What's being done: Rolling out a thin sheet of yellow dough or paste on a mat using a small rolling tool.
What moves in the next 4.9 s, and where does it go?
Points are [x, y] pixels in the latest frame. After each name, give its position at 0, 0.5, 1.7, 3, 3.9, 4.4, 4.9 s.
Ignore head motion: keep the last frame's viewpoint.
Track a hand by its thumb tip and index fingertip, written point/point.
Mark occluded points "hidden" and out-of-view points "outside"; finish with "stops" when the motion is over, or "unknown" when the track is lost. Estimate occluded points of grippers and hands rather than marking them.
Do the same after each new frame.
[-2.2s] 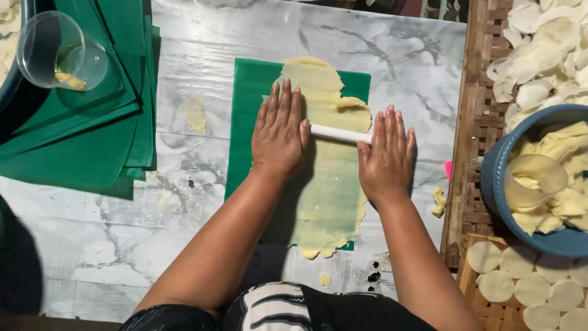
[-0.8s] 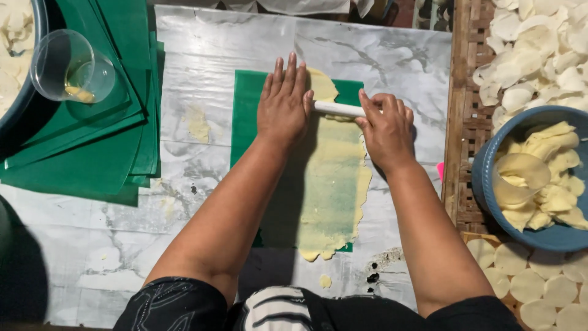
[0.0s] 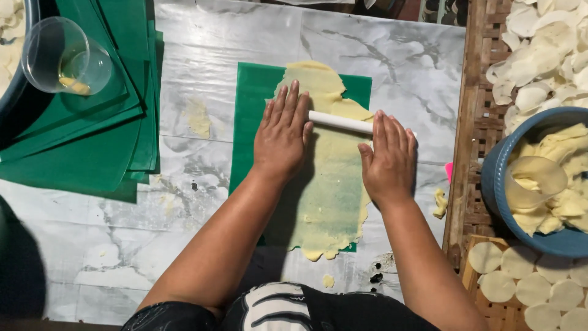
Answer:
white rolling pin: [342, 122] [342, 109] [338, 128] [342, 95] [335, 132] [343, 83] [341, 92]
left hand: [313, 125]/[306, 94] [316, 88]/[304, 58] [312, 125]/[300, 93] [315, 64]/[301, 35] [308, 138]/[297, 106] [317, 37]/[305, 5] [316, 54]/[300, 17]
right hand: [357, 145]/[378, 114] [365, 94]/[385, 68] [352, 144]/[383, 114] [371, 68]/[388, 44] [348, 158]/[374, 127] [363, 41]/[387, 16] [368, 57]/[394, 27]

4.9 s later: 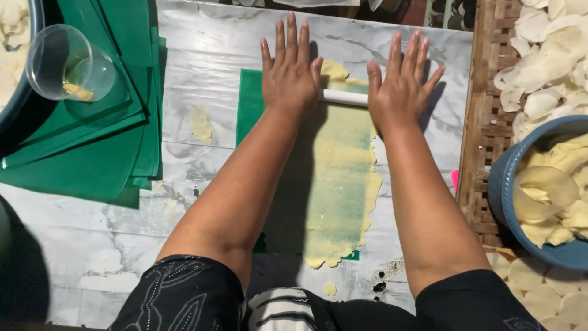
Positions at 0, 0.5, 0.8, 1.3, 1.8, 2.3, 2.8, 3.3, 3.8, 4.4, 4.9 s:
white rolling pin: [345, 97] [339, 129] [339, 130] [331, 164] [332, 167] [324, 202] [324, 194] [326, 183] [322, 206] [320, 232] [321, 243]
left hand: [319, 59]/[303, 22] [312, 127]/[301, 103] [312, 70]/[291, 35] [297, 154]/[287, 122] [301, 116]/[283, 81] [293, 190]/[285, 159] [296, 180]/[287, 148] [300, 156]/[288, 126] [292, 196]/[279, 167] [290, 216]/[280, 183] [284, 200]/[271, 167]
right hand: [373, 62]/[399, 32] [364, 134]/[375, 112] [383, 81]/[405, 55] [368, 158]/[382, 130] [362, 124]/[388, 93] [352, 202]/[372, 175] [350, 191]/[370, 161] [348, 173]/[370, 143] [352, 209]/[364, 180] [348, 225]/[365, 198] [355, 216]/[369, 186]

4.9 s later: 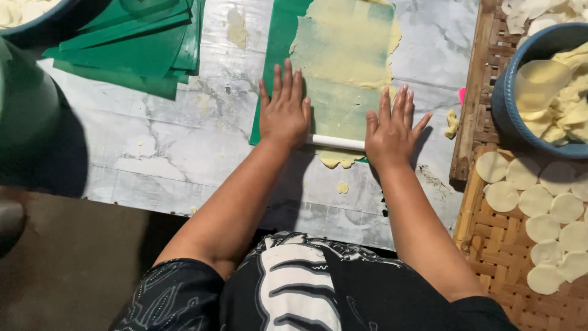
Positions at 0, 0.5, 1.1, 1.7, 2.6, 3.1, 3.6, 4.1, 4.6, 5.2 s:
white rolling pin: [337, 143] [333, 176] [364, 76] [358, 96] [360, 105] [357, 115] [354, 131] [348, 159] [353, 119] [365, 45]
left hand: [307, 98]/[298, 67] [296, 173]/[301, 159] [336, 73]/[331, 63] [333, 73]/[329, 43] [339, 73]/[328, 46] [336, 92]/[331, 65] [332, 97]/[327, 66] [321, 158]/[321, 127] [317, 114]/[327, 105] [347, 2]/outside
right hand: [371, 112]/[386, 88] [368, 189]/[368, 170] [392, 91]/[397, 70] [387, 80]/[403, 59] [386, 75]/[403, 55] [382, 103]/[399, 79] [383, 106]/[395, 83] [371, 169]/[385, 142] [389, 135]/[388, 117] outside

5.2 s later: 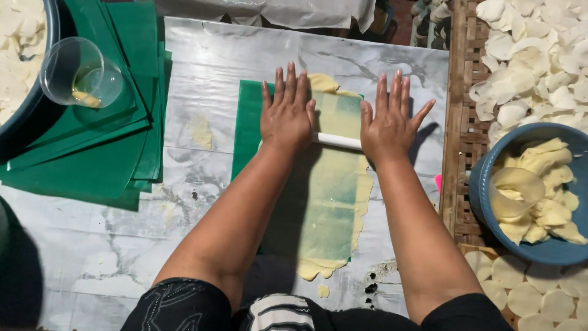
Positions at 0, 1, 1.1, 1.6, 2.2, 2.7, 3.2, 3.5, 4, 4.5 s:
white rolling pin: [337, 141] [337, 95] [338, 96] [325, 133] [304, 218] [308, 259] [311, 262] [311, 262] [313, 273] [299, 264]
small lump of yellow dough: hidden hidden hidden hidden hidden hidden [568, 221] [571, 205] [502, 218] [242, 185]
left hand: [315, 101]/[305, 72] [307, 42]/[303, 46] [308, 43]/[299, 36] [299, 127]/[290, 98] [281, 184]/[272, 161] [274, 260]/[275, 238] [269, 267]/[276, 250] [270, 266]/[276, 249] [277, 268]/[273, 242] [255, 179]/[252, 177]
right hand: [364, 102]/[386, 75] [356, 48]/[376, 28] [357, 49]/[381, 28] [347, 135]/[357, 110] [327, 209]/[334, 185] [322, 280]/[331, 248] [561, 227]/[566, 213] [572, 206]/[575, 202] [515, 243]/[504, 229] [302, 275]/[306, 247]

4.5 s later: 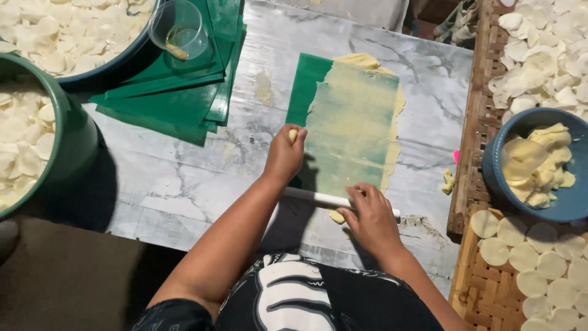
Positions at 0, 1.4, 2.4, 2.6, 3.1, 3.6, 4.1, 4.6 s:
white rolling pin: [338, 202] [315, 125] [312, 129] [313, 130] [312, 128] [313, 146] [309, 130] [309, 137]
small lump of yellow dough: [293, 137] [295, 124] stops
left hand: [305, 132]/[301, 132] [284, 94]/[278, 71] [283, 100]/[276, 75] [282, 96]/[274, 73] [283, 91]/[275, 69] [275, 125]/[274, 99] [281, 88]/[273, 64] [279, 106]/[274, 81]
right hand: [339, 212]/[346, 188] [314, 126]/[324, 122] [319, 122]/[332, 103] [319, 115]/[329, 92] [314, 111]/[331, 91] [324, 155]/[320, 137] [317, 110]/[331, 90] [314, 133]/[334, 112]

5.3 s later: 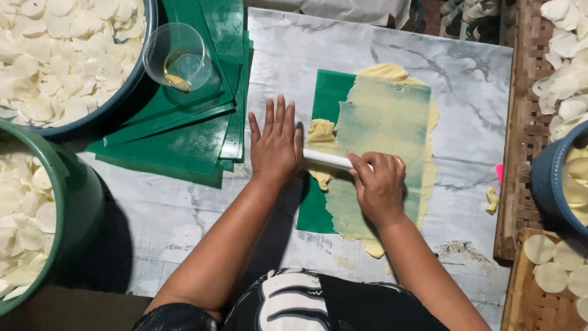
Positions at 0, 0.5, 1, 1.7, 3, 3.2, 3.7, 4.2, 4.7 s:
white rolling pin: [336, 161] [336, 130] [336, 134] [338, 123] [339, 150] [336, 149] [332, 179] [333, 162] [330, 192]
left hand: [301, 131]/[291, 102] [299, 102]/[290, 73] [300, 105]/[291, 75] [305, 87]/[293, 60] [297, 129]/[289, 101] [300, 103]/[283, 72] [301, 159]/[292, 130] [301, 123]/[291, 95] [295, 182]/[286, 155]
right hand: [350, 172]/[350, 158] [345, 136]/[346, 118] [338, 137]/[348, 111] [345, 107]/[363, 87] [344, 151]/[363, 124] [365, 111]/[385, 90] [353, 177]/[370, 151] [355, 143]/[372, 118] [346, 209]/[357, 180]

